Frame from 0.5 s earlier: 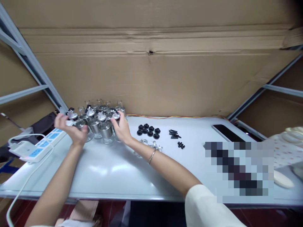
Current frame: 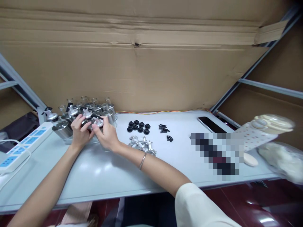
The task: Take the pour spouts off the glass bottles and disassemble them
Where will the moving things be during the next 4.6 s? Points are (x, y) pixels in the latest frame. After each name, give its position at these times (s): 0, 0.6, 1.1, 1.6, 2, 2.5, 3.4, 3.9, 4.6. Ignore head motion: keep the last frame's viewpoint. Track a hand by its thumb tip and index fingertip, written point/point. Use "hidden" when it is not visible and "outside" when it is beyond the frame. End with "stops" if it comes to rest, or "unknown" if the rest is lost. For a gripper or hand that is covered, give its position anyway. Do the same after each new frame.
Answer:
glass bottle with steel sleeve: (104, 137) (122, 170) (154, 172) (156, 170) (158, 174) (156, 180) (114, 130) (110, 128) (110, 128)
silver pour spout: (98, 123) (122, 160) (158, 157) (163, 158) (169, 156) (168, 163) (178, 150) (176, 150) (172, 158)
black spout lever: (96, 117) (120, 153) (158, 150) (164, 149) (171, 144) (171, 150) (184, 146) (180, 145) (169, 149)
black rubber stopper: hidden hidden hidden hidden (166, 163) (164, 171) (175, 155) (173, 155) hidden
left hand: (98, 129)/(88, 126) (110, 159)/(104, 150) (164, 186)/(161, 153) unknown
right hand: (91, 125)/(96, 118) (114, 169)/(114, 152) (155, 165)/(151, 155) (158, 167)/(154, 151) (172, 162)/(160, 152) (169, 177)/(158, 160) (177, 149)/(178, 148) (174, 149)/(176, 148) (166, 159)/(171, 153)

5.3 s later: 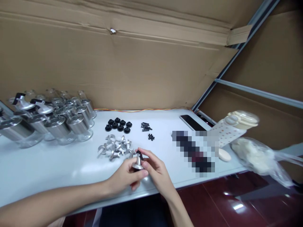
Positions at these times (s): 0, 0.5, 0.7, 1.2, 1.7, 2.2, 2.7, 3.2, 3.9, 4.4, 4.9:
silver pour spout: (138, 164) (142, 176) (142, 176) (142, 177) (141, 174) (142, 174) (143, 171) (143, 171) (142, 171) (145, 179) (150, 191)
black spout lever: (140, 154) (145, 162) (151, 130) (146, 124) stops
small black spout plug: hidden (142, 164) (142, 162) (142, 162) (142, 160) (143, 160) (145, 159) (145, 159) (144, 159) (146, 165) (157, 151)
left hand: (149, 170)/(143, 171) (150, 188)/(143, 188) (151, 189)/(146, 185) (151, 189)/(147, 183) (151, 184)/(147, 180) (151, 184)/(148, 181) (152, 182)/(148, 172) (152, 183)/(148, 171) (151, 180)/(146, 173) (150, 186)/(150, 187) (151, 192)/(147, 192)
right hand: (142, 161)/(137, 150) (148, 158)/(141, 164) (153, 132)/(151, 133) (148, 123)/(147, 124) (151, 128)/(148, 123) (152, 127)/(148, 126) (151, 127)/(146, 125) (151, 125)/(145, 122) (150, 145)/(143, 146) (147, 163)/(143, 170) (151, 156)/(149, 161)

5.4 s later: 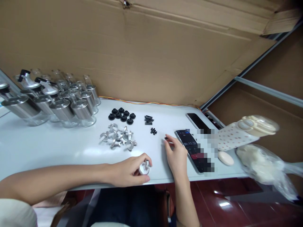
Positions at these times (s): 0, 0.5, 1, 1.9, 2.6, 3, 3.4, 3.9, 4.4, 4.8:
silver pour spout: (144, 168) (145, 167) (144, 162) (153, 159) (149, 158) (149, 163) (145, 154) (156, 147) (151, 145) (138, 137)
small black spout plug: (166, 137) (158, 134) stops
black rubber stopper: hidden hidden hidden (149, 158) (145, 157) (145, 161) (139, 151) (114, 112) (117, 113) hidden
left hand: (148, 180)/(150, 169) (148, 178)/(150, 169) (148, 171)/(147, 163) (145, 162)/(145, 157) (145, 158)/(137, 158) (145, 155)/(135, 161) (139, 147)/(132, 151) (117, 113)/(118, 110) (118, 113)/(121, 112) (122, 116)/(125, 115)
right hand: (165, 141)/(164, 136) (157, 142)/(158, 131) (158, 142)/(156, 136) (153, 152)/(156, 167) (149, 158)/(147, 163) (151, 165)/(145, 161) (148, 154)/(144, 163) (160, 146)/(155, 153) (154, 147)/(149, 147) (144, 142)/(140, 139)

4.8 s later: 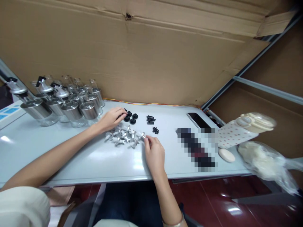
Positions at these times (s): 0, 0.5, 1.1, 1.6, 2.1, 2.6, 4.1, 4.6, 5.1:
glass bottle with steel sleeve: (72, 113) (72, 113) (73, 113) (92, 125) (114, 141) (140, 159) (150, 163) (106, 136) (72, 115)
silver pour spout: (61, 93) (61, 93) hidden hidden hidden (151, 150) (158, 144) (154, 145) (153, 145)
black spout lever: (55, 85) (55, 85) hidden hidden hidden (154, 143) (173, 126) stops
left hand: (126, 116)/(128, 115) (133, 147)/(137, 133) (69, 91)/(67, 83) unknown
right hand: (146, 140)/(143, 137) (138, 143)/(138, 139) (145, 141)/(143, 138) (152, 140)/(148, 138) (168, 149)/(159, 141) (148, 156)/(144, 140) (157, 145)/(156, 143) (153, 146)/(152, 146) (153, 147)/(152, 146)

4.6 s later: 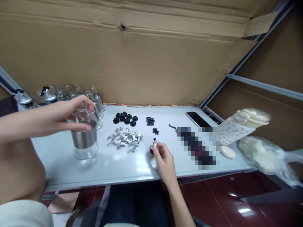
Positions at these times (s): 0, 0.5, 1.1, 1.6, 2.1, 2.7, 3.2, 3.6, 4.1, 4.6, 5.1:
glass bottle with steel sleeve: (107, 138) (75, 121) stops
silver pour spout: (154, 146) (154, 146) (152, 147) (146, 164) (149, 171) (149, 166) (148, 161) stops
black spout lever: (172, 126) (172, 126) (172, 126) (172, 126) (162, 127) (153, 127) stops
right hand: (153, 147)/(152, 146) (153, 147)/(152, 146) (151, 148)/(152, 146) (163, 141)/(159, 140) unknown

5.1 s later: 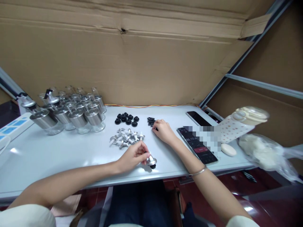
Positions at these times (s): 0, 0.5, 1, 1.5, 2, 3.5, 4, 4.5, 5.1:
left hand: (152, 154)/(146, 154) (152, 154)/(147, 153) (152, 154)/(146, 154) (152, 154)/(147, 154) (152, 155)/(146, 154) (152, 155)/(146, 154) (150, 154)/(147, 151) (149, 154)/(149, 156) (146, 158)/(144, 160)
right hand: (154, 129)/(152, 131) (162, 128)/(159, 128) (159, 128)/(156, 127) (157, 125)/(156, 127) (157, 125)/(157, 126) (157, 123)/(155, 129) (147, 156)/(147, 150) (148, 157)/(149, 154) (147, 165)/(147, 162)

